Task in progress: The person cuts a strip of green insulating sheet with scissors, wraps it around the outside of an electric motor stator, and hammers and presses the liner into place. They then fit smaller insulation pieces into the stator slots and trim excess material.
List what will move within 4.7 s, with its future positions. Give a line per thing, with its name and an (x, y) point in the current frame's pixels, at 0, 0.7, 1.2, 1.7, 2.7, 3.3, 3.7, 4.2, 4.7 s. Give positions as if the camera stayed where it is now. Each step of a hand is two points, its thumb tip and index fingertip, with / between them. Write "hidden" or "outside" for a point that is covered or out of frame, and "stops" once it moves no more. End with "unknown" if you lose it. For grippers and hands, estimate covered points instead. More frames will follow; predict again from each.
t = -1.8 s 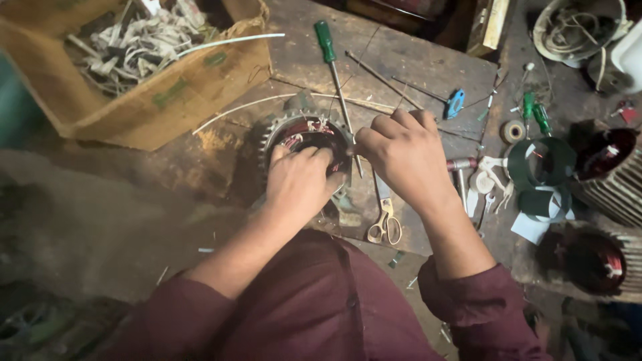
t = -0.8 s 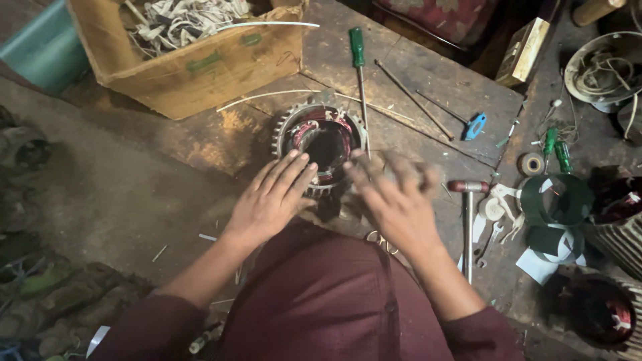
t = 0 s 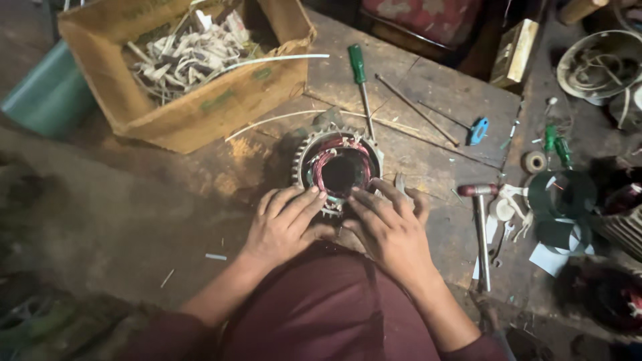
grey motor stator with copper windings: (338, 170) (336, 174) (334, 171) (334, 173) (328, 177) (324, 178) (328, 176) stops
left hand: (327, 225)/(322, 196) (338, 142)/(329, 129) (328, 152)/(325, 129) (315, 155)/(313, 153) (311, 165)/(316, 160) (307, 170)/(308, 165) (308, 171)/(308, 168) (337, 156)/(350, 149) (370, 171)/(369, 161)
right hand: (350, 220)/(354, 194) (353, 180)/(356, 146) (355, 190)/(356, 137) (348, 187)/(329, 143) (346, 193)/(340, 158) (345, 192)/(338, 158) (340, 188)/(334, 148) (355, 188)/(387, 166) (355, 196)/(375, 175)

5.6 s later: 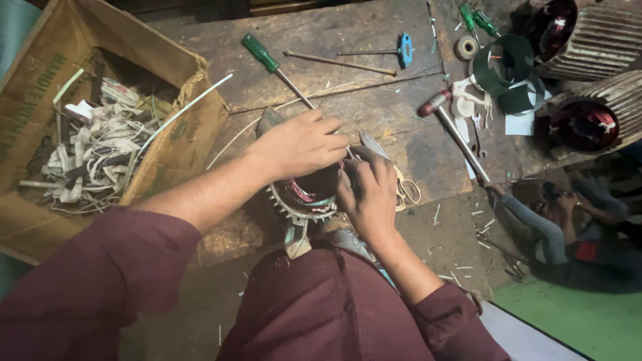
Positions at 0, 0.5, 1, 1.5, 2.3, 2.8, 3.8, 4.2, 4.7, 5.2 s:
grey motor stator with copper windings: (309, 180) (312, 181) (314, 183) (313, 175) (320, 169) (329, 147) (342, 162) (334, 158) (323, 156) (329, 159)
left hand: (329, 159)/(331, 151) (334, 170)/(340, 164) (336, 166)/(337, 161) (292, 201)/(296, 182) (307, 225)/(311, 192) (359, 169)/(344, 169) (315, 218)/(306, 220) (377, 245)/(359, 251) (307, 203)/(303, 179) (309, 185)/(325, 173)
right hand: (339, 177)/(349, 160) (369, 175)/(377, 165) (361, 176)/(365, 165) (351, 198)/(359, 175) (373, 196)/(369, 167) (363, 93)/(345, 70) (404, 188)/(399, 167) (345, 200)/(332, 177) (346, 164)/(336, 161) unknown

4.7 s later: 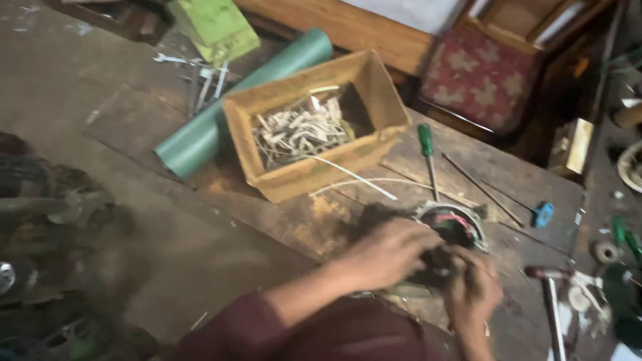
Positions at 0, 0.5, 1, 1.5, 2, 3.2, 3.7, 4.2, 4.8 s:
grey motor stator with copper windings: (448, 237) (450, 243) (450, 253) (461, 252) (463, 255) (446, 248) stops
left hand: (416, 257)/(430, 237) (418, 250)/(440, 250) (498, 261)/(500, 246) (501, 262)/(513, 258) (499, 270)/(513, 260) (434, 284)/(451, 272) (478, 289)/(489, 267) (457, 292)/(458, 278) (505, 328)/(488, 313)

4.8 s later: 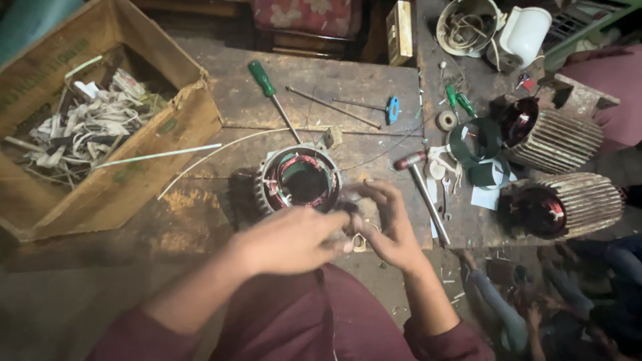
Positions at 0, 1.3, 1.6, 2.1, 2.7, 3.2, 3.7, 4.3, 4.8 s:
left hand: (352, 247)/(338, 239) (317, 221)/(306, 228) (373, 265)/(380, 249) (396, 252)/(401, 240) (396, 251)/(414, 196) (318, 137)/(318, 145) (186, 120)/(199, 106) (265, 234)/(291, 218) (282, 204)/(291, 190)
right hand: (357, 226)/(364, 182) (374, 215)/(367, 212) (457, 224)/(435, 217) (448, 248)/(440, 238) (392, 263)/(382, 264) (356, 232)/(385, 189) (359, 232)/(365, 217) (373, 226)/(375, 216) (358, 212)/(347, 188)

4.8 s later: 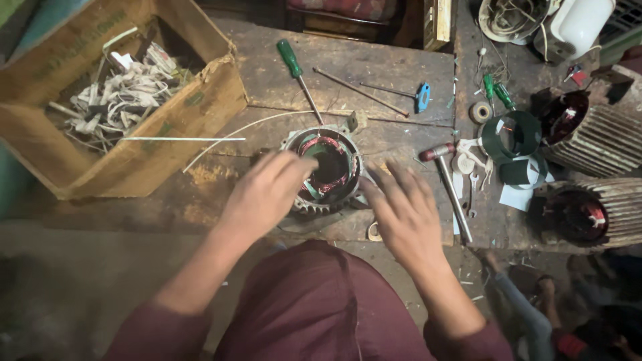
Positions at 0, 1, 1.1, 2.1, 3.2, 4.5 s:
thin white insulating sleeve: hidden hidden hidden hidden (372, 220) (371, 246)
loop of white string: hidden hidden hidden hidden (199, 272) (186, 206)
left hand: (302, 182)/(313, 169) (346, 205)/(341, 196) (334, 213)/(327, 207) (58, 132)/(65, 130) (278, 259)/(282, 253) (353, 251)/(356, 242)
right hand: (380, 197)/(370, 170) (356, 210)/(356, 205) (359, 204)/(360, 198) (376, 216)/(382, 205) (368, 252)/(354, 232) (392, 226)/(390, 218)

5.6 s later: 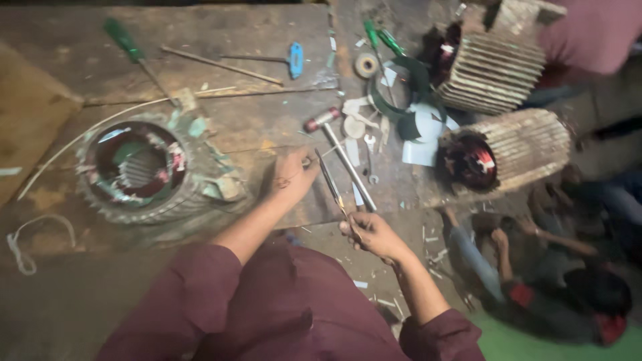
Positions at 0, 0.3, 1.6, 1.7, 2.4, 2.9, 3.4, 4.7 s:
scissors with brass handles: (339, 203) (320, 199) (280, 169) stops
thin white insulating sleeve: (326, 153) (312, 153) (317, 234) (303, 235) (215, 287) (201, 267) (202, 268) (129, 229)
left hand: (326, 153)/(321, 149) (303, 160)/(298, 155) (88, 210)/(89, 199) (57, 209)/(60, 202) (94, 254)/(102, 236) (104, 276)/(108, 263) (102, 277)/(106, 263) (95, 225)/(94, 208)
right hand: (333, 221)/(341, 232) (316, 214)/(323, 230) (317, 246)/(302, 241) (301, 245)/(287, 240) (187, 276)/(187, 263) (167, 276)/(185, 256) (168, 276)/(186, 256) (144, 245)/(149, 231)

